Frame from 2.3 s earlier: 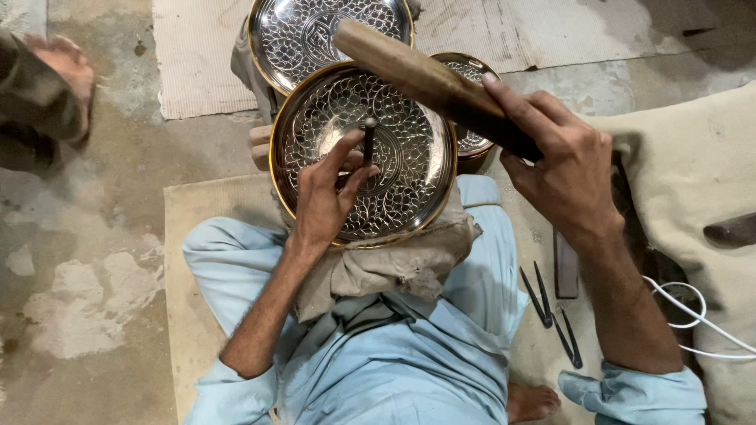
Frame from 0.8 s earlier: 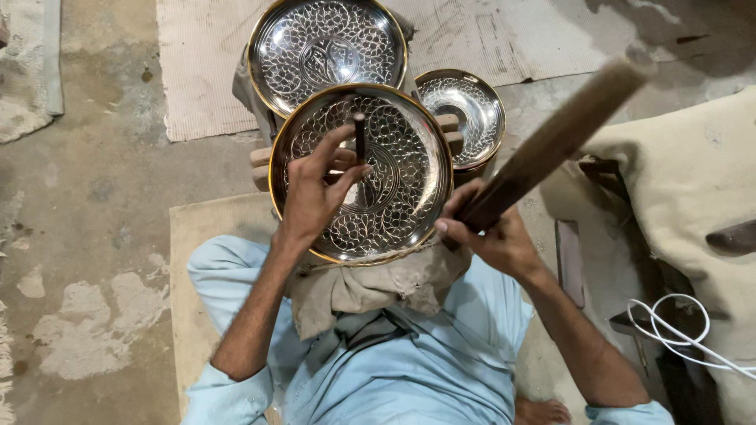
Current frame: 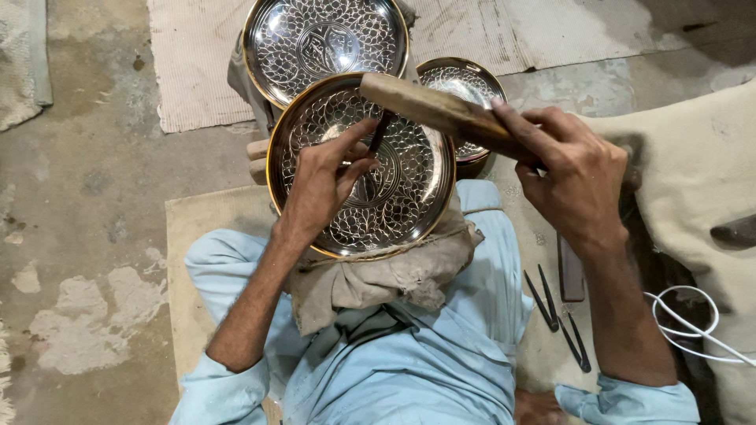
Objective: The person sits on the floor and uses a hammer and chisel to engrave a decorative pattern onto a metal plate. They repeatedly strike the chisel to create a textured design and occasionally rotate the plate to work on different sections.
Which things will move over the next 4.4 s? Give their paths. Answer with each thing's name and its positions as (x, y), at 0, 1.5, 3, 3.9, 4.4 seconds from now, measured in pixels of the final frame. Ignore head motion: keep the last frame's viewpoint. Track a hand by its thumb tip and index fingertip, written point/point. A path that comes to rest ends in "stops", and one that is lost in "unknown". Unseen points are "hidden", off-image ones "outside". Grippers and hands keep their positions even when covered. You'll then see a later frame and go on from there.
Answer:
long wooden mallet stick: (478, 124) (531, 171) (484, 196) (484, 158) (475, 133)
small dark metal chisel: (377, 138) (405, 163) (411, 180) (400, 154) (380, 145)
left hand: (374, 161)/(376, 121) (370, 170)/(410, 149) (370, 170)/(422, 168) (384, 169)/(408, 139) (374, 163)/(380, 125)
right hand: (523, 156)/(500, 108) (498, 205)/(513, 182) (496, 203)/(501, 180) (510, 170)/(508, 142) (521, 163)/(492, 114)

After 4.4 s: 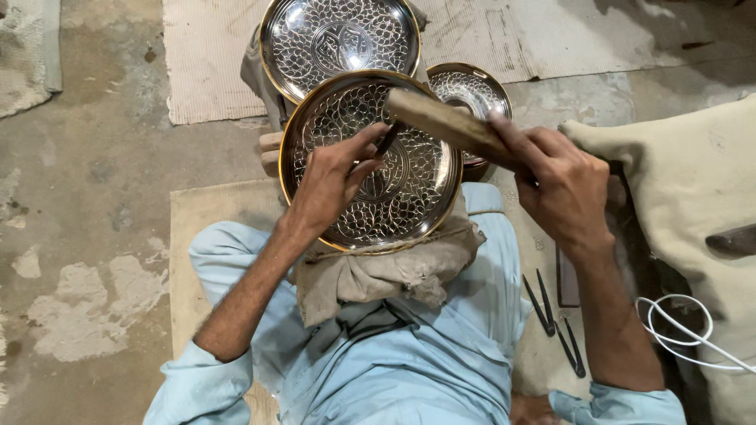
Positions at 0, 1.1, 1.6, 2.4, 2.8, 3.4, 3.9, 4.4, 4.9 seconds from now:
long wooden mallet stick: (478, 137) (505, 142) (473, 134) (475, 126) (499, 127) (491, 131) (473, 128) (497, 149) (500, 181)
small dark metal chisel: (384, 145) (390, 159) (383, 148) (378, 143) (381, 149) (380, 145) (386, 150) (393, 156) (409, 177)
left hand: (378, 163)/(385, 125) (380, 173)/(399, 139) (376, 165)/(387, 129) (373, 164)/(375, 127) (372, 169)/(380, 130) (377, 170)/(377, 129) (376, 171)/(384, 133) (380, 176)/(398, 139) (386, 185)/(420, 160)
right hand: (521, 167)/(495, 118) (519, 184)/(531, 134) (518, 175)/(505, 120) (519, 143)/(493, 102) (515, 174)/(515, 112) (520, 181)/(524, 125) (523, 161)/(512, 113) (523, 180)/(523, 151) (495, 196)/(509, 184)

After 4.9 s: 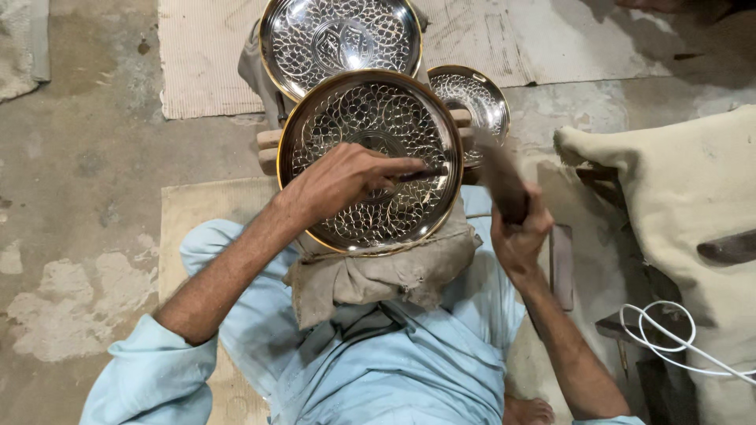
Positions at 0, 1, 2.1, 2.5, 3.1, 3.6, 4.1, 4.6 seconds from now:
long wooden mallet stick: (504, 183) (485, 212) (492, 103) (472, 96) (470, 123) (461, 130) (483, 124) (477, 146)
small dark metal chisel: (416, 175) (416, 198) (383, 146) (383, 143) (383, 141) (387, 147) (386, 151) (402, 161)
left hand: (393, 182)/(428, 158) (382, 186)/(428, 186) (380, 170)/(382, 128) (380, 169)/(381, 132) (379, 168)/(378, 130) (377, 167)/(385, 136) (380, 172)/(386, 135) (390, 179)/(408, 144)
right hand: (498, 197)/(514, 186) (496, 193)/(503, 184) (530, 161)/(528, 96) (519, 137)/(519, 85) (503, 144)/(485, 109) (502, 154)/(483, 113) (518, 171)/(508, 111) (512, 193)/(507, 156)

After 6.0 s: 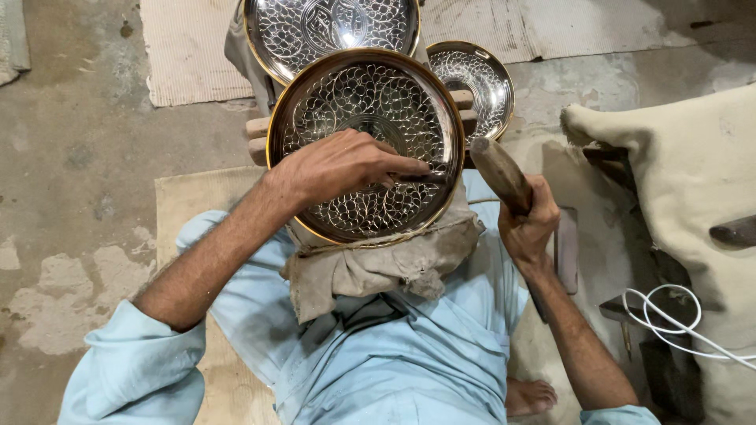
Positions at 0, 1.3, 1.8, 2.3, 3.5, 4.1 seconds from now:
long wooden mallet stick: (506, 179) (490, 146) (471, 111) (481, 110) (475, 56) (481, 86)
small dark metal chisel: (416, 177) (397, 153) (376, 135) (358, 135) (366, 122) (365, 121)
left hand: (387, 182)/(427, 165) (378, 171)/(404, 137) (367, 159)/(371, 118) (363, 159)/(353, 122) (364, 140)/(364, 106) (367, 142)/(362, 102)
right hand: (510, 192)/(518, 182) (514, 174)/(518, 139) (504, 125)/(481, 88) (518, 113)/(472, 77) (503, 91)/(500, 32) (513, 91)/(484, 48)

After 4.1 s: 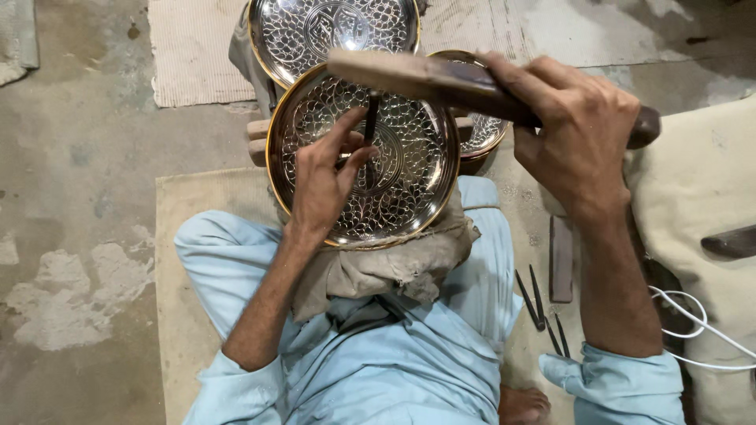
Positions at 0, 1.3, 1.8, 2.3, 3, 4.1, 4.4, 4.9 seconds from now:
long wooden mallet stick: (484, 92) (501, 116) (501, 143) (533, 168) (489, 149) (518, 170) (556, 221) (522, 94)
small dark metal chisel: (370, 124) (375, 126) (415, 151) (421, 163) (410, 135) (416, 155) (423, 174) (351, 134)
left hand: (371, 144)/(368, 106) (375, 143)/(375, 108) (391, 167)/(426, 145) (390, 148)/(431, 151) (394, 158)/(416, 121) (393, 169)/(425, 145) (389, 170)/(427, 162) (364, 154)/(344, 118)
right hand: (516, 98)/(489, 56) (545, 133)/(516, 78) (510, 179)/(523, 154) (506, 179)/(519, 171) (510, 192)/(515, 166) (515, 189)/(529, 166) (510, 194)/(528, 192) (511, 173)/(550, 125)

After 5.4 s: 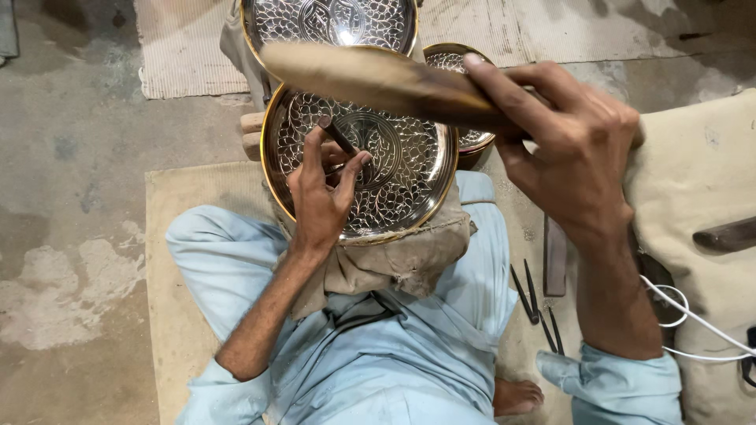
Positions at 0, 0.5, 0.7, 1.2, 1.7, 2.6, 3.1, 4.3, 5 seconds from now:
long wooden mallet stick: (437, 94) (455, 87) (426, 50) (447, 64) (459, 75) (500, 124) (525, 208) (517, 116) (489, 113)
small dark metal chisel: (343, 141) (348, 135) (352, 132) (368, 133) (362, 131) (404, 141) (419, 180) (362, 131) (363, 136)
left hand: (363, 154)/(340, 127) (366, 155)/(342, 122) (367, 154)/(350, 121) (365, 152)/(363, 119) (368, 155)/(354, 117) (384, 164)/(405, 131) (390, 172)/(428, 170) (362, 152)/(360, 113) (366, 156)/(362, 115)
right hand: (496, 121)/(482, 71) (470, 102)/(445, 62) (482, 87)/(458, 37) (505, 111)/(488, 53) (507, 96)/(485, 49) (535, 157)/(542, 110) (505, 197)/(518, 194) (510, 174)/(536, 126) (527, 123)/(511, 89)

